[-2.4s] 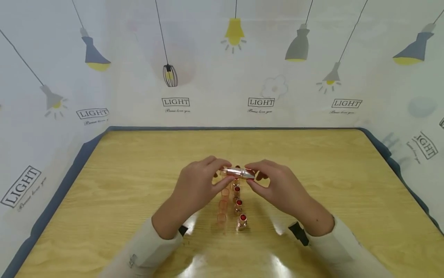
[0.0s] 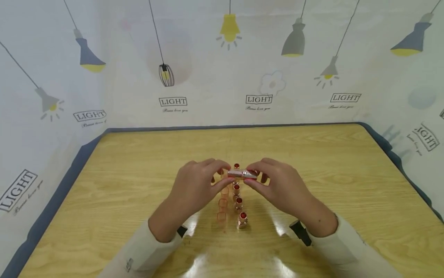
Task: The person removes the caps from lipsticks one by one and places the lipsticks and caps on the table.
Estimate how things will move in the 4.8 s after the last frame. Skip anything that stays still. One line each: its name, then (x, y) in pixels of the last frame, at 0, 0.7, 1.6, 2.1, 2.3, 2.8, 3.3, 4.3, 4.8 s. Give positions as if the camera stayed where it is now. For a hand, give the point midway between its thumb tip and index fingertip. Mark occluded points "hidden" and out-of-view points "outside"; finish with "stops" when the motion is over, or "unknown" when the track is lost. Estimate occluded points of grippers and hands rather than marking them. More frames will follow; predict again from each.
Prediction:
red lipstick in rose-gold tube: (243, 175) (244, 176) (243, 176) (244, 176) (243, 177) (244, 177) (248, 172) (249, 162) (247, 154)
clear pink lipstick cap: (232, 173) (233, 175) (232, 175) (232, 175) (232, 175) (232, 175) (225, 170) (217, 160) (219, 163)
left hand: (232, 173) (232, 174) (231, 175) (232, 175) (232, 175) (231, 176) (224, 171) (215, 162) (217, 165)
right hand: (246, 176) (245, 178) (244, 178) (245, 179) (245, 180) (245, 180) (249, 176) (250, 168) (246, 159)

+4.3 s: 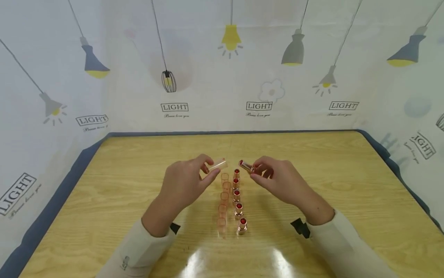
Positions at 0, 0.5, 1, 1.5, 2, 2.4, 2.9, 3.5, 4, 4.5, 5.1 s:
red lipstick in rose-gold tube: (249, 168) (247, 159) (241, 166) (241, 166) (239, 167) stops
left hand: (216, 167) (218, 170) (218, 168) (220, 170) (220, 169) (222, 163) (216, 160) (216, 165) (220, 169) (223, 170) (224, 171)
right hand: (250, 173) (247, 164) (241, 169) (240, 169) (238, 170) stops

